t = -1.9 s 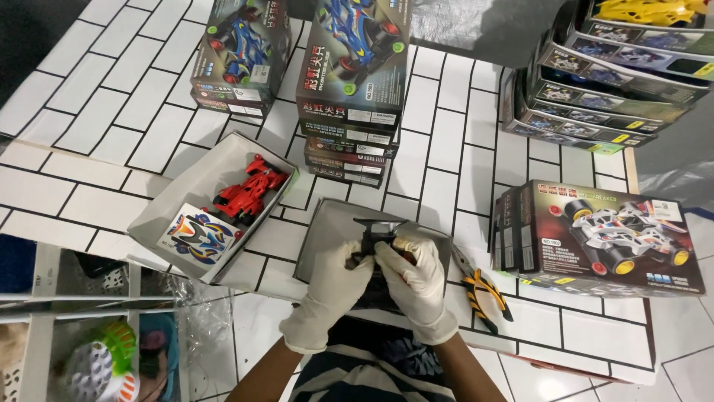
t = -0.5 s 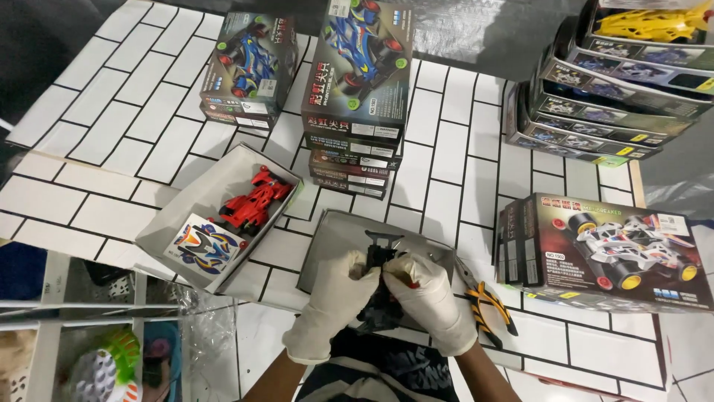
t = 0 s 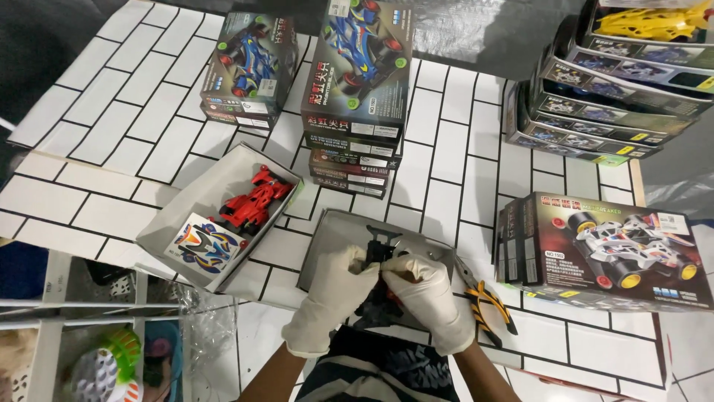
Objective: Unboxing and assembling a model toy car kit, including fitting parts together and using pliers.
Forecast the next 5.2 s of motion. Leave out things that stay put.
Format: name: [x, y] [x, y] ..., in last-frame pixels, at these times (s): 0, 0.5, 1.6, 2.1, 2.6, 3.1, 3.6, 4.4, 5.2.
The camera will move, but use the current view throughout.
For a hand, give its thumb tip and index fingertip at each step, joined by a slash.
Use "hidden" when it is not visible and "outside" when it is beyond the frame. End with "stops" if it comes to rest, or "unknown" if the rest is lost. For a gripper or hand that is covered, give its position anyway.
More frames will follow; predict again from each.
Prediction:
black toy car chassis: [379, 274] [376, 273] [364, 272] [348, 257] [334, 243] [353, 239] [365, 249] [370, 253] [370, 253]
yellow and black pliers: [481, 298] [481, 298] [481, 298] [481, 298] [481, 298] [481, 298] [481, 298] [474, 288] [469, 327]
small silver toy motor: hidden hidden hidden hidden hidden hidden hidden [402, 250] [404, 273]
left hand: [375, 266]/[359, 278] [370, 265]/[366, 269] [364, 258]/[363, 266] [367, 234]/[356, 241] [374, 243]/[362, 248] [365, 237]/[353, 238] [367, 237]/[380, 235] [404, 263]/[411, 249] [407, 287]/[412, 276]
right hand: [382, 273]/[381, 266] [382, 274]/[376, 271] [381, 274]/[377, 266] [403, 268]/[393, 260] [405, 261]/[397, 258] [414, 257]/[408, 252] [408, 277]/[407, 269] [459, 290]/[461, 285] [464, 344]/[469, 340]

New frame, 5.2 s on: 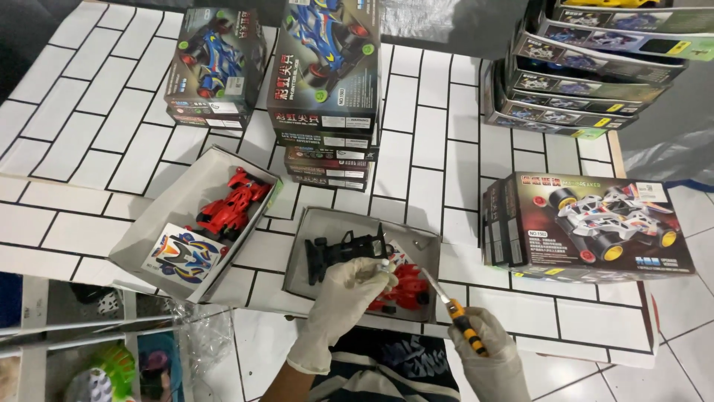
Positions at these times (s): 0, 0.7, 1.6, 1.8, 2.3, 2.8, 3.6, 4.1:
yellow and black pliers: [456, 313] [427, 317] [405, 333] [407, 329] [424, 320] [427, 318] [438, 310] [462, 282]
small silver toy motor: [385, 266] [377, 291] [367, 292] [364, 292] [386, 277] [393, 266] [396, 267] hidden
left hand: [389, 280]/[393, 268] [384, 298]/[388, 287] [373, 299]/[374, 283] [371, 297]/[373, 287] [393, 287]/[393, 272] [403, 277]/[404, 264] [406, 273]/[407, 257] [410, 267]/[415, 258]
right hand: [453, 329]/[458, 325] [440, 335]/[430, 313] [419, 337]/[413, 326] [419, 328]/[416, 318] [432, 347]/[429, 325] [432, 332]/[431, 321] [433, 327]/[434, 316] [454, 302]/[469, 293]

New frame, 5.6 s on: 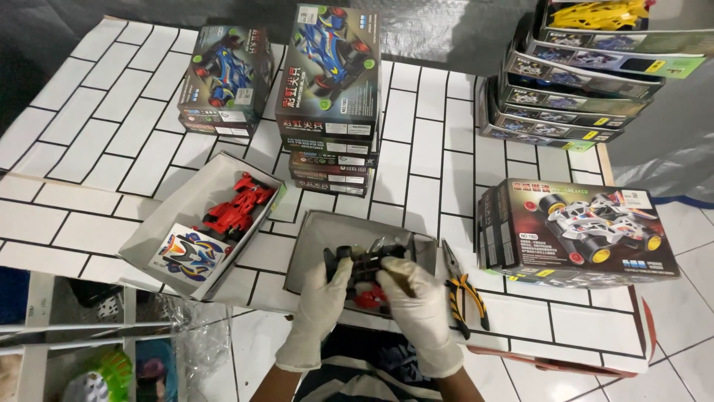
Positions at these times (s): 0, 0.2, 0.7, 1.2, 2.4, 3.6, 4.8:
black toy car chassis: [367, 265] [372, 264] [351, 238] [362, 245] [350, 243] [330, 244] [329, 251]
left hand: [346, 263]/[353, 269] [351, 270]/[353, 281] [329, 253]/[339, 246] [348, 279]/[357, 237] [336, 277]/[342, 243] [327, 270]/[322, 256] [326, 270]/[318, 289]
right hand: [386, 274]/[390, 265] [369, 278]/[374, 277] [390, 272]/[391, 268] [359, 275]/[358, 265] [360, 279]/[355, 277] [367, 260]/[364, 253] [365, 291]/[364, 277]

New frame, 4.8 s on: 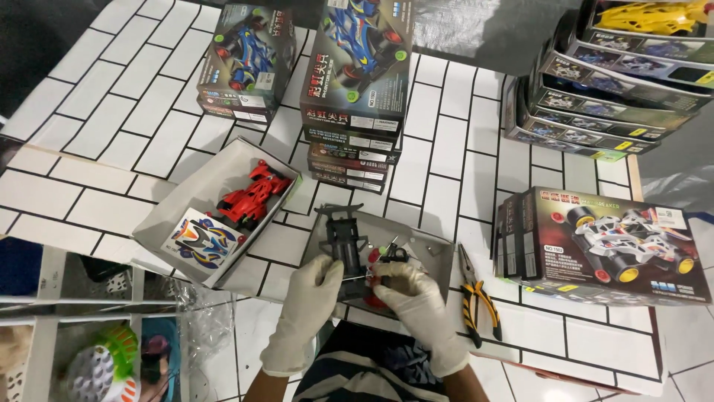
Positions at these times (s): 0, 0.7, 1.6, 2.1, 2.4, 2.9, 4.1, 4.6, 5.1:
thin metal axle with small wheel: [359, 277] [396, 278] [420, 277] [420, 267] [418, 262] [390, 290] [384, 301] [421, 285] [431, 283]
left hand: [340, 267]/[330, 287] [309, 282]/[331, 268] [419, 283]/[423, 278] [421, 271]/[423, 266] [416, 269]/[419, 270] [373, 288]/[391, 270] [393, 307]/[397, 290] [426, 288]/[426, 285] [427, 303]/[426, 281]
right hand: [377, 291]/[377, 277] [387, 283]/[393, 269] [424, 292]/[435, 288] [421, 282]/[429, 281] [418, 273]/[426, 274] [410, 283]/[405, 265] [417, 286]/[428, 257] [422, 309]/[432, 296] [433, 285]/[442, 281]

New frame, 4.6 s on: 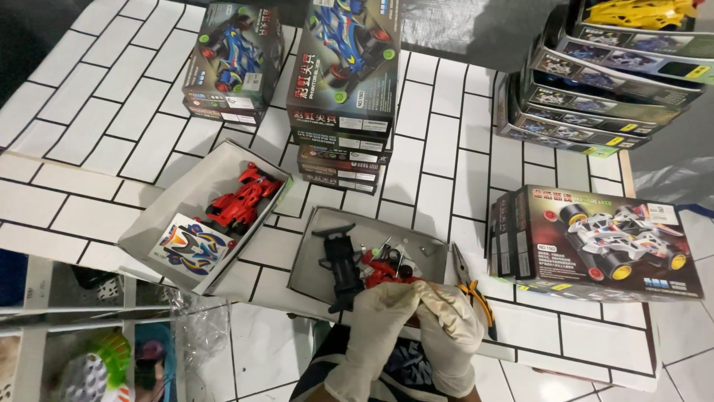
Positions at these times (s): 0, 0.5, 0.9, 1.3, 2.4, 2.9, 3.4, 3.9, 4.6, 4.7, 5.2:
black toy car chassis: [341, 267] [341, 267] [345, 266] [345, 272] [355, 281] stops
gray cardboard box tray with kit parts: [369, 265] [369, 265] [369, 265] [369, 265] [371, 269] [377, 272] stops
left hand: [421, 293]/[421, 289] [423, 307]/[421, 284] [344, 313]/[346, 289] [376, 297]/[372, 315] [303, 245]/[302, 221] [306, 236]/[316, 216] [307, 236]/[316, 214] [306, 232]/[314, 221] [304, 228]/[307, 219] [304, 229]/[306, 219] [305, 236]/[316, 222]
right hand: [417, 312]/[427, 299] [428, 288]/[437, 284] [449, 287]/[450, 271] [439, 291]/[443, 272] [438, 260]/[438, 248] [435, 231]/[432, 234] [431, 232]/[435, 228] [434, 246]/[427, 225] [434, 274]/[435, 231] [436, 280]/[432, 231] [436, 258]/[449, 216]

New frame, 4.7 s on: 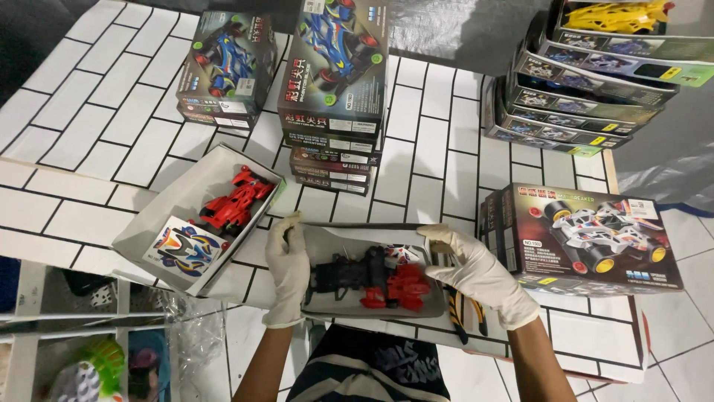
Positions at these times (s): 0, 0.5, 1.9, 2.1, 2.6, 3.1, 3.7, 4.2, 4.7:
gray cardboard box tray with kit parts: [370, 271] [368, 270] [364, 327] [363, 296] [367, 273] hidden hidden hidden hidden
box lid with blue Cruiser car picture: hidden hidden [379, 205] [383, 230] [379, 252] [374, 248] [377, 260] [376, 260] [379, 270]
left hand: [295, 227]/[296, 217] [295, 234]/[306, 220] [275, 341]/[282, 292] [292, 253]/[288, 250] [292, 241]/[301, 227] [316, 283]/[305, 238] [309, 292]/[302, 269] [323, 233]/[301, 206] [323, 216]/[333, 229]
right hand: [423, 274]/[419, 226] [423, 252]/[436, 211] [467, 228]/[470, 212] [474, 264]/[465, 230] [449, 302]/[446, 290] [436, 299]/[452, 266] [443, 296]/[455, 265] [431, 256]/[443, 234] [428, 240]/[438, 234]

